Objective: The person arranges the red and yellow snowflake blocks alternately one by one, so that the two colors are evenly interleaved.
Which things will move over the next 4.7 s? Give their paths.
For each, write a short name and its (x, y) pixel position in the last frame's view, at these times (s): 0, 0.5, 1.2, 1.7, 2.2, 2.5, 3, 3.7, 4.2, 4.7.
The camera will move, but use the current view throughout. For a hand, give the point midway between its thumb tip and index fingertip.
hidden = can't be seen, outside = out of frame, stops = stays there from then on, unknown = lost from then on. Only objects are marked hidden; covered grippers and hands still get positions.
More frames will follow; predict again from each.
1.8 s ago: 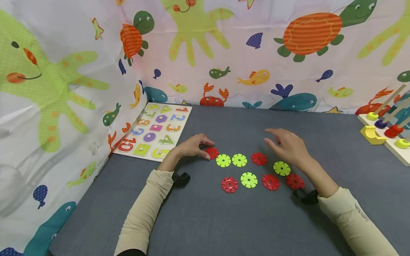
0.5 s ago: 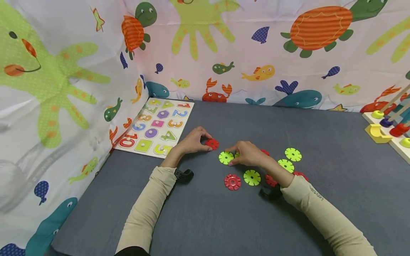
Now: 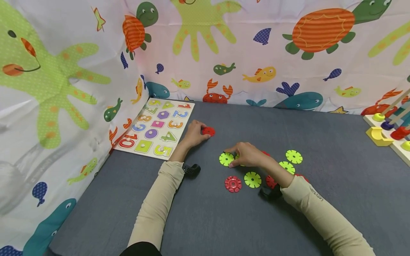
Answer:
yellow snowflake disc: (226, 159) (226, 159) (228, 161) (228, 139) (222, 126) (221, 127) stops
left hand: (210, 132) (208, 133) (206, 131) (206, 128) (206, 128) (207, 128) (206, 127) (215, 125) (222, 129) (221, 128)
right hand: (227, 159) (227, 159) (229, 161) (230, 139) (224, 126) (223, 127) (220, 127) (231, 121) (242, 156) (235, 184)

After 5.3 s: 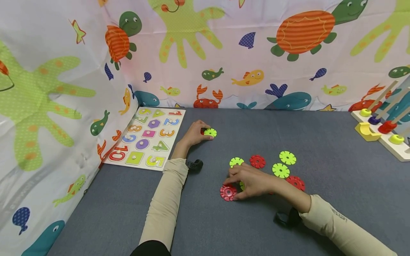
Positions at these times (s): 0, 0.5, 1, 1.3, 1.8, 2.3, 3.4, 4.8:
red snowflake disc: (228, 192) (228, 192) (228, 191) (227, 191) (231, 165) (229, 136) (223, 134) (223, 133)
left hand: (214, 133) (214, 133) (214, 133) (214, 133) (214, 133) (213, 133) (214, 133) (226, 133)
right hand: (229, 193) (229, 193) (229, 193) (229, 192) (234, 166) (230, 137) (225, 133) (238, 164)

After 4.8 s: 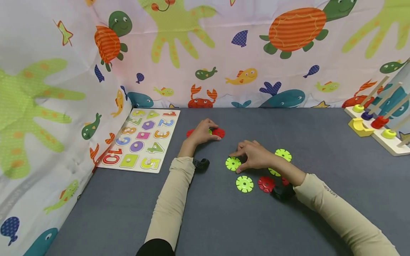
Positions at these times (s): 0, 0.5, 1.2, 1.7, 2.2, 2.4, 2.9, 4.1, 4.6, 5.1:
yellow snowflake disc: (233, 164) (234, 163) (237, 144) (233, 132) (231, 133) (231, 133) (235, 132) stops
red snowflake disc: (253, 159) (253, 159) (253, 159) (253, 159) (253, 159) (253, 159) (253, 159) (253, 158) (253, 153) (248, 132)
left hand: (221, 133) (221, 133) (221, 133) (221, 133) (221, 133) (221, 133) (226, 133) (234, 133) unknown
right hand: (233, 164) (234, 163) (238, 145) (235, 132) (233, 132) (233, 132) (251, 128) (255, 157) (255, 152) (250, 132)

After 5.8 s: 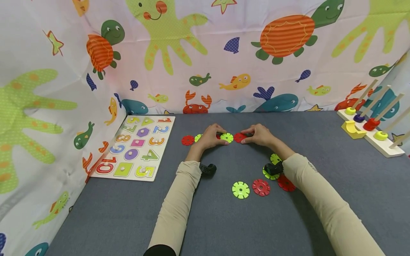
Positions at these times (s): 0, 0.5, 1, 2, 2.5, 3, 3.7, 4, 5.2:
yellow snowflake disc: (241, 190) (241, 190) (241, 190) (242, 190) (255, 157) (255, 139) stops
left hand: (229, 138) (230, 138) (241, 138) unknown
right hand: (242, 137) (247, 136) (243, 188) (241, 192) (253, 159) (254, 139) (253, 137) (265, 139) (261, 188)

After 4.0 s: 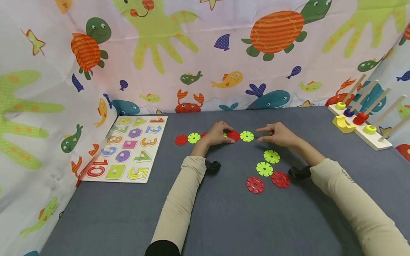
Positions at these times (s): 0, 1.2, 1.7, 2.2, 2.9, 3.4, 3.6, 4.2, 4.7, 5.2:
red snowflake disc: (255, 185) (258, 184) (259, 178) (264, 135) (262, 136) (263, 136) (269, 133) stops
yellow snowflake disc: (272, 156) (272, 156) (272, 156) (272, 156) (272, 156) (272, 156) (272, 156) (272, 157) (272, 155) (275, 147)
left hand: (236, 136) (250, 136) (250, 136) (250, 136) (251, 137) (251, 137) (254, 135) (262, 136) stops
right hand: (258, 137) (254, 186) (255, 177) (260, 136) (259, 136) (263, 136) (269, 145) (272, 155) (272, 156) (275, 147)

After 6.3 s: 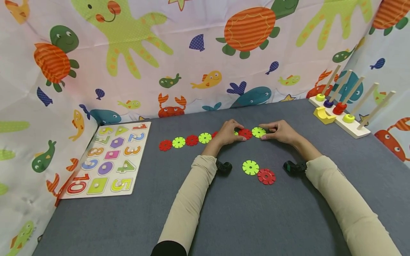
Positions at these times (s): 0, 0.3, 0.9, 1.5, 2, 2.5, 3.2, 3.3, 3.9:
red snowflake disc: (267, 176) (267, 176) (266, 177) (266, 177) (265, 178) (275, 144) (273, 132) stops
left hand: (246, 133) (247, 133) (258, 132) stops
right hand: (260, 132) (263, 147) (266, 176) (266, 176) (266, 176) (278, 144) (275, 131) stops

